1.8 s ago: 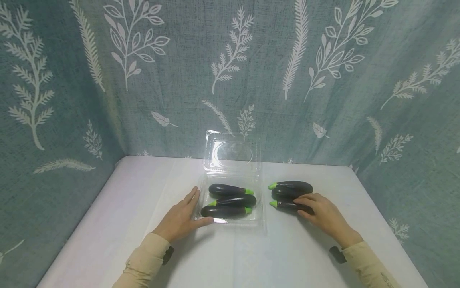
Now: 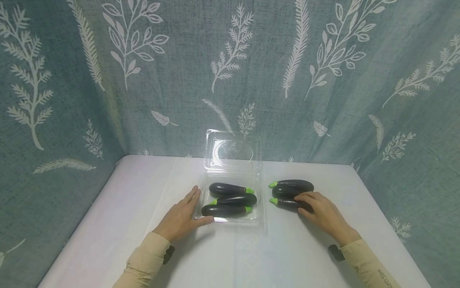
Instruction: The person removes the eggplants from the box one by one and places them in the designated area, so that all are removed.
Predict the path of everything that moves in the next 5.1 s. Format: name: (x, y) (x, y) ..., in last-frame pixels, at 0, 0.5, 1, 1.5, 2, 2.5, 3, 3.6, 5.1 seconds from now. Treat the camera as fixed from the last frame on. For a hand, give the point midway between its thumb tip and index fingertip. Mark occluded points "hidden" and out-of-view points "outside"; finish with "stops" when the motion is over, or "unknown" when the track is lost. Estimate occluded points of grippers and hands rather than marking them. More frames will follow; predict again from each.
right hand: (290, 204) (290, 197) (281, 193) (268, 187) (249, 176) (231, 172) (221, 175) (217, 182) (217, 189)

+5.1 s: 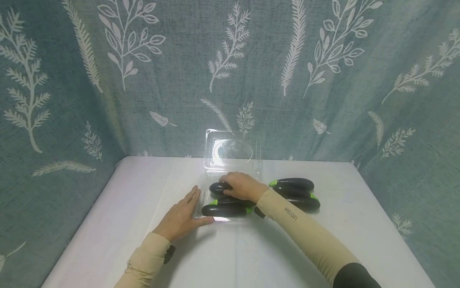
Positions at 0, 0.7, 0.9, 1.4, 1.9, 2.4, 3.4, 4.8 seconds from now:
dark purple eggplant with green stem: (231, 189) (230, 181) (230, 179) (242, 170) (258, 164) (270, 171) (295, 190) (299, 211)
right hand: (216, 188) (215, 181) (216, 179) (228, 169) (243, 163) (257, 169) (281, 188) (283, 209)

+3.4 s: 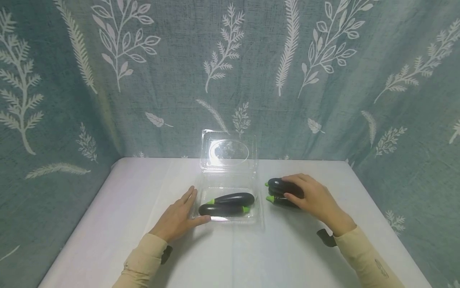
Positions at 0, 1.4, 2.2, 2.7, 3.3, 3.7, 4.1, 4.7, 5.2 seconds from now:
dark purple eggplant with green stem: (291, 189) (295, 209) stops
right hand: (277, 187) (280, 208) (280, 208) (280, 208) (276, 198) (264, 191) (252, 189) (236, 191) (230, 193)

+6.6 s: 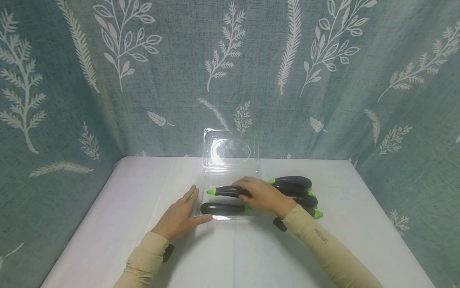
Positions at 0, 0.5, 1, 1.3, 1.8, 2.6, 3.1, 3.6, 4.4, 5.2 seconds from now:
dark purple eggplant with green stem: (232, 191) (238, 185) (253, 176) (267, 176) (285, 177) (301, 206) (299, 217) (299, 222) stops
right hand: (230, 191) (236, 184) (254, 177) (267, 179) (287, 182) (299, 205) (299, 216) (299, 221) (300, 222) (300, 207)

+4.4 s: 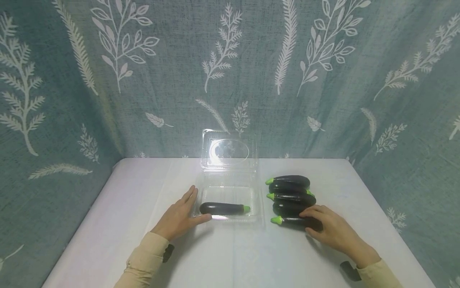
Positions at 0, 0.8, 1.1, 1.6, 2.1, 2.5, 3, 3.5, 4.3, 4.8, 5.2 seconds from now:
right hand: (298, 221) (297, 206) (291, 198) (271, 194) (251, 192) (234, 193) (219, 193) (215, 194) (211, 200) (211, 206) (211, 206)

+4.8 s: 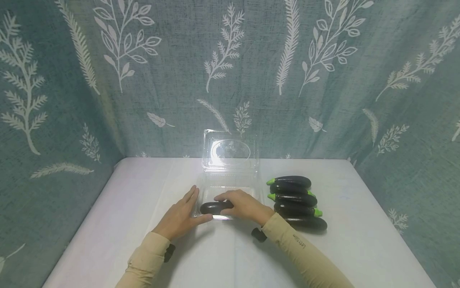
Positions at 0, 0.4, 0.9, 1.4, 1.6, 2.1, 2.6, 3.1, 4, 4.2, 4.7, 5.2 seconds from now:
dark purple eggplant with green stem: (225, 208) (225, 207) (226, 198) (229, 190) (233, 183) (249, 185) (281, 185) (299, 188) (302, 218) (300, 224) (302, 232) hidden
right hand: (212, 206) (212, 206) (214, 197) (216, 188) (221, 184) (239, 184) (268, 184) (287, 189) (289, 219) (288, 224) (289, 229) unknown

